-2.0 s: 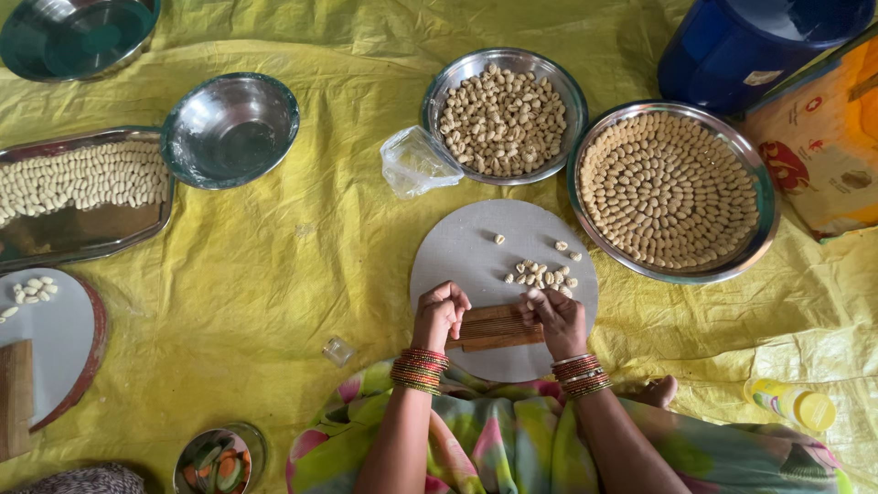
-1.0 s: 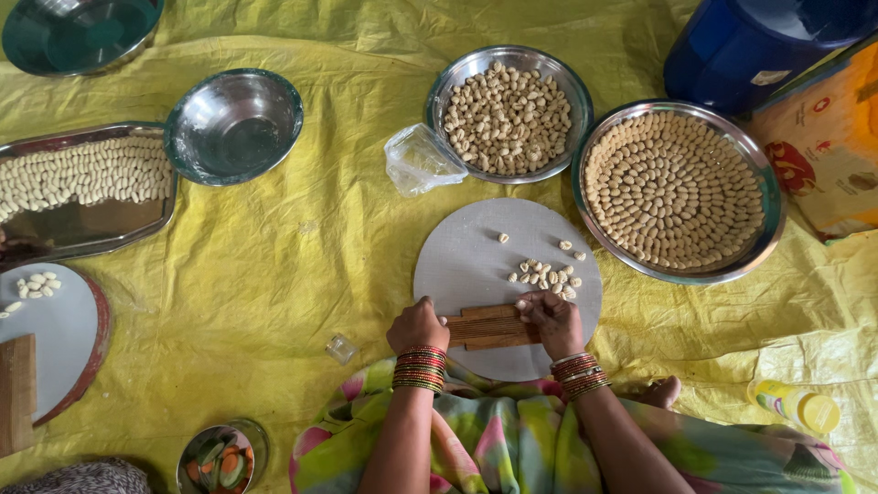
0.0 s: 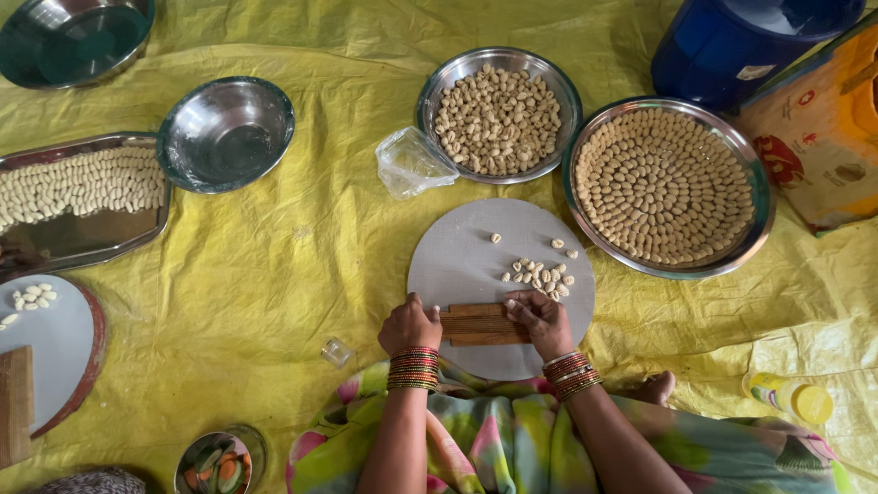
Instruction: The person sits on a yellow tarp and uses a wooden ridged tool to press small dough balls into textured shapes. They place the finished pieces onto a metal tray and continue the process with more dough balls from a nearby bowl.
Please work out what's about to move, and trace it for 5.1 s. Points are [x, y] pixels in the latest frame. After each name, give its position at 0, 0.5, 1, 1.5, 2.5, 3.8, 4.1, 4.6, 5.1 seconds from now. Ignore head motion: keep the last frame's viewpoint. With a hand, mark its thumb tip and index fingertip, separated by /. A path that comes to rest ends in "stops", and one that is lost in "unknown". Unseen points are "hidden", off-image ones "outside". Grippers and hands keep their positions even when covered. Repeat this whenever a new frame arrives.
small dough piece: [510, 303] [509, 303] [516, 300] [520, 295] [490, 313] [511, 313] [510, 313] [504, 314] hidden
left hand: [435, 307]/[417, 310] [437, 304]/[423, 298] [434, 303]/[421, 295] [452, 286]/[442, 309] [456, 285]/[439, 308] [441, 292]/[429, 311] [434, 297]/[418, 311] [471, 295]/[459, 304] [471, 307]/[482, 295]
right hand: [512, 304]/[508, 299] [511, 304]/[507, 300] [517, 301]/[514, 297] [522, 295]/[515, 292] [494, 313]/[495, 306] [522, 312]/[520, 310] [522, 308]/[515, 307] [499, 322]/[514, 311] [535, 289]/[527, 273]

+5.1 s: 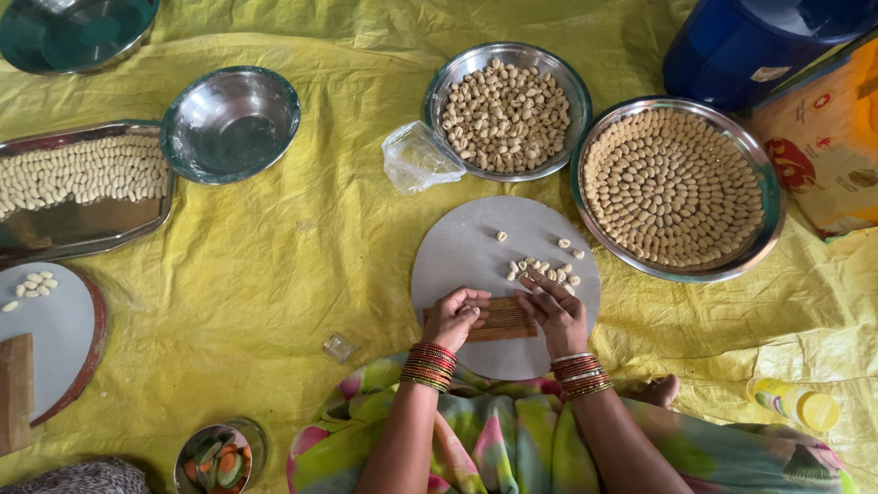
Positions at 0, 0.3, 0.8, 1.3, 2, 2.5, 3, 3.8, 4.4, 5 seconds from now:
small dough piece: hidden hidden hidden hidden [535, 291] [529, 296] [520, 299] [507, 313] [512, 313] [514, 312]
lump of pale dough: hidden [481, 306] hidden hidden [464, 303] [466, 313] [469, 310] [474, 304] hidden hidden
left hand: [476, 308]/[488, 296] [488, 306]/[495, 280] [496, 311]/[509, 296] [496, 324]/[503, 318] [471, 306]/[474, 284] [466, 316]/[470, 272] [459, 312]/[472, 299] [486, 301]/[493, 294] [475, 312]/[483, 279] [446, 295]/[439, 295]
right hand: [541, 291]/[533, 275] [501, 321]/[496, 296] [494, 328]/[494, 314] [497, 338]/[495, 323] [534, 297]/[535, 287] [534, 297]/[529, 286] [527, 301]/[519, 293] [513, 312]/[510, 309] stops

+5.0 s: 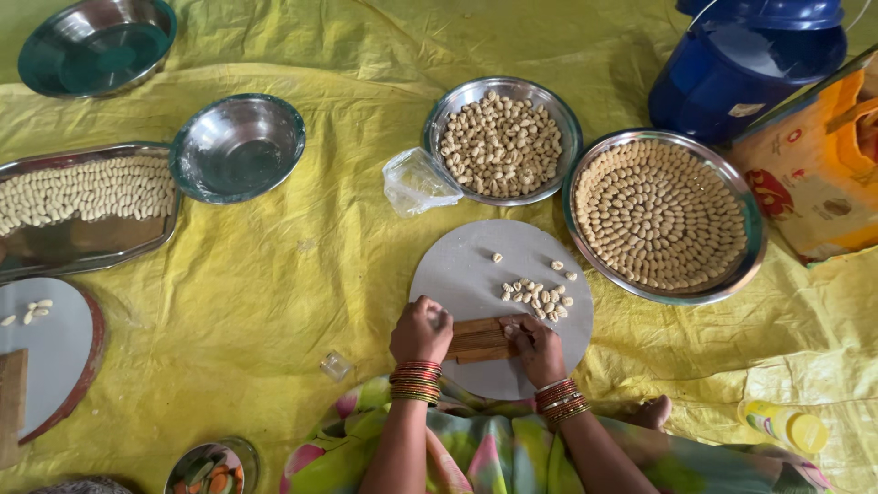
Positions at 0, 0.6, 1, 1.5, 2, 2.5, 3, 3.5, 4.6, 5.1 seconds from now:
ridged wooden board: [479, 340] [470, 356] [470, 368] [480, 374] [491, 364] [487, 352] [481, 344] [483, 329] [482, 348] [482, 353]
small dough piece: [509, 331] [506, 338] [503, 344] [496, 354] [529, 348] [527, 331] [513, 341] [489, 344] [503, 346] [507, 346]
left hand: [443, 313]/[436, 313] [459, 358]/[434, 323] [457, 364]/[429, 318] [445, 342]/[437, 310] [464, 362]/[442, 332] [447, 338]/[446, 352] [461, 329]/[442, 349] [465, 324]/[447, 345] [456, 329]/[436, 350] [435, 326]/[428, 350]
right hand: [510, 330]/[504, 321] [504, 349]/[497, 331] [503, 357]/[495, 339] [507, 361]/[503, 346] [535, 356]/[533, 339] [528, 332]/[525, 344] [526, 340]/[516, 336] [494, 346]/[492, 340] [512, 345]/[510, 338] [516, 345]/[517, 342]

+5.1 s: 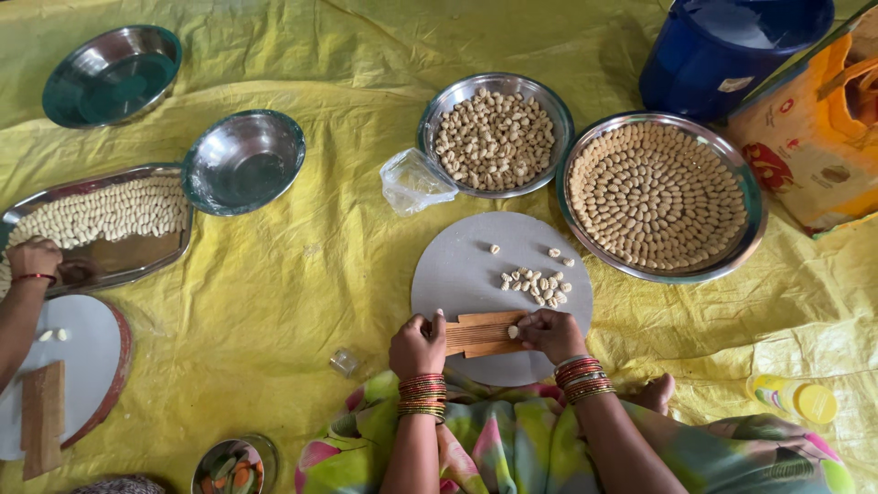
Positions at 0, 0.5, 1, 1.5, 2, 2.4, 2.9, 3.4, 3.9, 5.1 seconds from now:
left hand: [437, 312]/[432, 336] [450, 327]/[445, 304] [475, 326]/[480, 315] [472, 317]/[486, 316] [486, 330]/[495, 325] [486, 334]/[493, 335] [487, 333]/[488, 338] [462, 344]/[481, 317] [471, 317]/[481, 318] [481, 327]/[481, 317]
right hand: [522, 330]/[523, 327] [525, 314]/[526, 314] [517, 314]/[516, 305] [481, 353]/[482, 328] [489, 346]/[487, 334] [503, 342]/[491, 326] [510, 332]/[501, 319] [523, 314]/[524, 304] [526, 312]/[522, 302] [523, 312]/[515, 302]

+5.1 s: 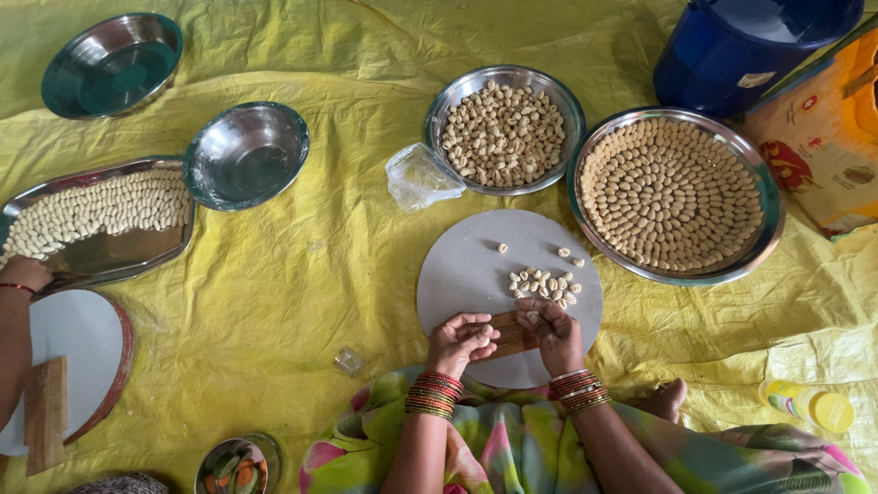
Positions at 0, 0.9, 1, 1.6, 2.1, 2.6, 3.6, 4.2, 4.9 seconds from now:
left hand: [488, 331]/[487, 320] [479, 320]/[479, 321] [487, 329]/[485, 322] [480, 326]/[487, 320] [470, 330]/[486, 324] [498, 330]/[494, 329] [497, 329]/[493, 330] [480, 330]/[486, 332] [494, 331]/[488, 340]
right hand: [532, 316]/[523, 305] [529, 310]/[522, 313] [522, 315]/[521, 308] [520, 314]/[517, 317] [518, 321]/[514, 306] [508, 330]/[519, 323] [503, 331]/[513, 324] [499, 337]/[506, 327] [502, 335]/[506, 326]

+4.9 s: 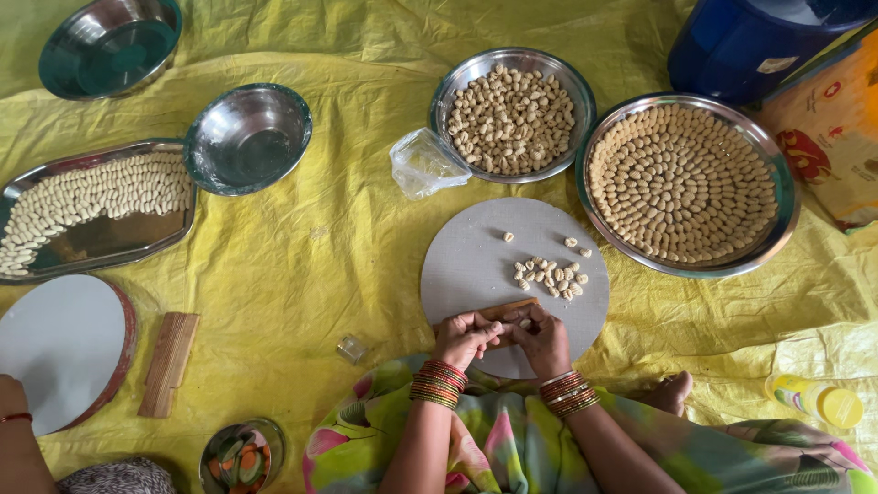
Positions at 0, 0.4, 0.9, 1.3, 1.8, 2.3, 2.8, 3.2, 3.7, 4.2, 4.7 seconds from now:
small dough piece: hidden [513, 318] [525, 306] [533, 301] [507, 318] [506, 321] [516, 318] [526, 316] [516, 319] hidden hidden
lump of pale dough: [495, 331] hidden hidden hidden hidden hidden hidden hidden [448, 319] [471, 318] hidden
left hand: [497, 325]/[492, 334] [485, 315]/[489, 309] [437, 323]/[422, 318] [451, 303]/[433, 307] [471, 303]/[455, 322] [468, 303]/[447, 324] [464, 305]/[442, 325] [447, 311]/[436, 322] [444, 315]/[459, 301] [477, 324]/[483, 298] [493, 323]/[505, 312]
right hand: [505, 329]/[510, 320] [513, 318]/[509, 309] [528, 305]/[530, 304] [534, 302]/[533, 297] [511, 319]/[507, 315] [512, 321]/[513, 313] [526, 317]/[524, 311] [533, 315]/[528, 312] [509, 327]/[524, 310] [527, 307]/[525, 286] [498, 337]/[497, 320]

